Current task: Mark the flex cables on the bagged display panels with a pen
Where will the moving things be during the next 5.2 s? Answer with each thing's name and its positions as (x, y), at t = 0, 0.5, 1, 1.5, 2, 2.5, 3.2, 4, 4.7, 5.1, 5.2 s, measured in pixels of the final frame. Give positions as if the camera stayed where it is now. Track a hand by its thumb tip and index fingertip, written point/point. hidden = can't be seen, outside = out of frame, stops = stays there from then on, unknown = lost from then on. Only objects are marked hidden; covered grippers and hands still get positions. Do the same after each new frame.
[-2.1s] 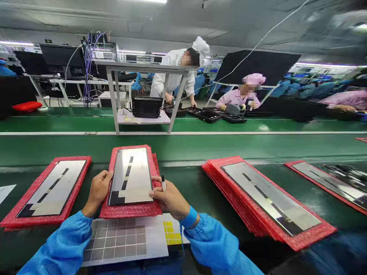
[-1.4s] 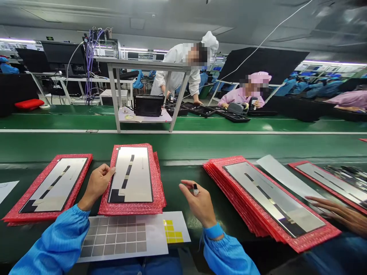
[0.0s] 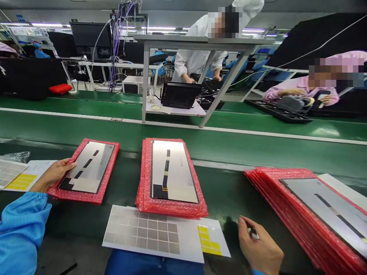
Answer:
display panel on red bubble bag: (88, 168) (91, 167) (127, 174) stops
black and white pen-like tweezers: (252, 231) (253, 234) (250, 234) (272, 249) (267, 262) (243, 251) (242, 253) (243, 254) (245, 253) (259, 253) (264, 252)
small yellow tape piece: hidden hidden hidden hidden hidden hidden hidden hidden (206, 245) (219, 243) (221, 240)
left hand: (80, 162)/(81, 165) (78, 163)/(76, 160) (98, 214)/(100, 211) (178, 265)/(187, 257) outside/(223, 261) (196, 269)/(218, 251) (194, 267)/(218, 251) (199, 270)/(219, 251) (203, 273)/(219, 252) (202, 271)/(220, 250) (203, 266)/(220, 247)
right hand: (242, 219)/(241, 219) (241, 221)/(241, 219) (241, 222)/(239, 222) (262, 232)/(249, 228) (245, 245)/(239, 243) (226, 244)/(224, 241) (226, 246)/(223, 244) (224, 246)/(222, 244) (225, 246)/(224, 244) (236, 243)/(238, 246) (241, 241)/(242, 245)

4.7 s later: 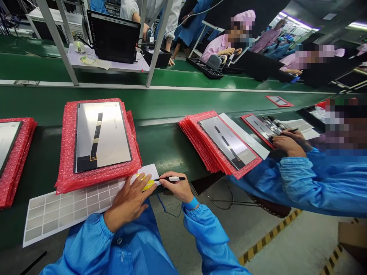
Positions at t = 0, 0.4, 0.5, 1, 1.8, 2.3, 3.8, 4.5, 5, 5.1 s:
black and white pen-like tweezers: (171, 179) (178, 175) (180, 174) (161, 158) (119, 146) (121, 146) (124, 145) (126, 145) (137, 150) (150, 155)
small yellow tape piece: (149, 185) (156, 180) (156, 178) (127, 166) (94, 157) (96, 157) hidden (93, 157) stops
left hand: (146, 204)/(157, 185) (145, 203)/(157, 184) (145, 201)/(156, 183) (93, 222)/(103, 214) (69, 193)/(84, 165) (70, 192)/(84, 165) (96, 206)/(106, 163) (91, 201)/(101, 167) (94, 203)/(99, 169) (86, 205)/(87, 179)
right hand: (159, 180)/(159, 179) (165, 175)/(167, 176) (167, 173)/(169, 175) (139, 160)/(145, 162) (101, 149)/(107, 152) (103, 150)/(109, 152) (106, 146)/(112, 149) (105, 145)/(114, 150) (117, 148)/(123, 147) (132, 152)/(134, 150)

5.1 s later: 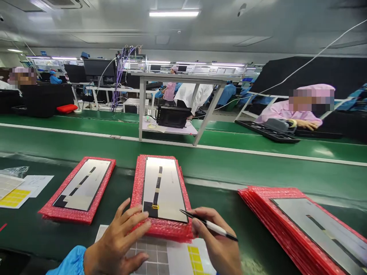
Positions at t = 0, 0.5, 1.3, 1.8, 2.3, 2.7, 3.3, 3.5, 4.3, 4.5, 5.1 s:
black and white pen-like tweezers: (212, 226) (219, 257) (186, 257) (185, 257) (185, 257) (185, 257) (213, 233) (191, 210) (182, 203) stops
gray square tape patch: hidden hidden hidden hidden (162, 252) (162, 252) (172, 228) (160, 211) (154, 206) stops
left hand: (145, 255)/(152, 226) outside/(159, 269) outside/(166, 259) outside/(168, 259) outside/(168, 259) outside/(169, 259) outside/(158, 274) (142, 232)/(148, 218) (137, 233)/(147, 213) (137, 232)/(147, 213) (138, 237)/(152, 212)
right hand: (193, 214)/(192, 213) (203, 254)/(203, 253) (174, 251)/(174, 252) (172, 250)/(172, 250) (173, 251)/(172, 251) (173, 251)/(172, 252) (190, 225)/(192, 227) (176, 207)/(178, 209) (168, 201)/(169, 204) stops

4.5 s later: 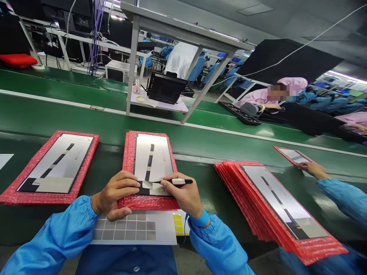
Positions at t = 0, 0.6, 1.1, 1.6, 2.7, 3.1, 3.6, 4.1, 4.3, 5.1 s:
black and white pen-like tweezers: (175, 181) (175, 181) (175, 181) (174, 181) (180, 179) (181, 179) (181, 179) (206, 178) (188, 180) (185, 183)
left hand: (130, 213)/(140, 193) (132, 219)/(146, 192) (132, 218)/(146, 193) (134, 220)/(147, 191) (137, 236)/(154, 197) (132, 225)/(147, 192) (146, 229)/(155, 188) (132, 171)/(131, 159) (131, 165)/(128, 160) (138, 155)/(131, 161)
right hand: (162, 181)/(163, 183) (162, 180)/(163, 182) (161, 180)/(162, 182) (162, 180)/(162, 182) (165, 176)/(167, 180) (167, 176)/(167, 181) (166, 177)/(166, 180) (188, 174)/(181, 172) (178, 179)/(174, 171) (174, 181)/(170, 169)

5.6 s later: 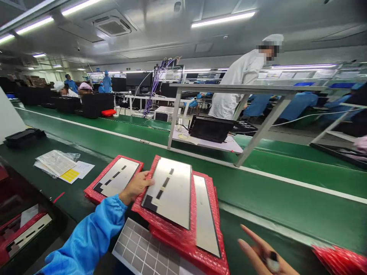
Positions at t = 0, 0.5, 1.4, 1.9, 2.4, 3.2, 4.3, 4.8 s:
display panel on red bubble bag: (169, 194) (114, 177) (115, 179) (119, 176) stops
black and white pen-like tweezers: (264, 269) outside outside outside outside outside outside outside
left hand: (157, 181)/(157, 177) (109, 171)/(112, 166) (106, 174)/(105, 170) (106, 178)/(104, 174) (141, 247)/(151, 246) outside outside outside

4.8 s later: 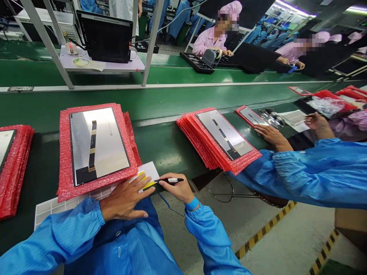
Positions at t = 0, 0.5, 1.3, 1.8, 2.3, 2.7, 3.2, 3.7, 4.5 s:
black and white pen-like tweezers: (170, 180) (170, 180) (172, 179) (171, 180) (171, 180) (172, 179) (184, 172) (131, 157) (116, 154)
small yellow tape piece: hidden hidden hidden hidden (150, 184) (150, 185) (155, 174) (101, 168) (91, 167)
left hand: (147, 217)/(155, 189) (147, 216)/(155, 189) (147, 217)/(154, 189) (147, 217)/(154, 189) (147, 216)/(154, 189) (147, 217)/(154, 189) (149, 219)/(158, 195) (83, 193)/(86, 181) (75, 197)/(81, 179)
right hand: (160, 181)/(159, 181) (160, 181)/(159, 181) (161, 181)/(161, 180) (160, 182)/(160, 181) (160, 181)/(160, 181) (160, 181)/(160, 180) (167, 171)/(169, 171) (112, 161)/(116, 162) (98, 159)/(105, 160)

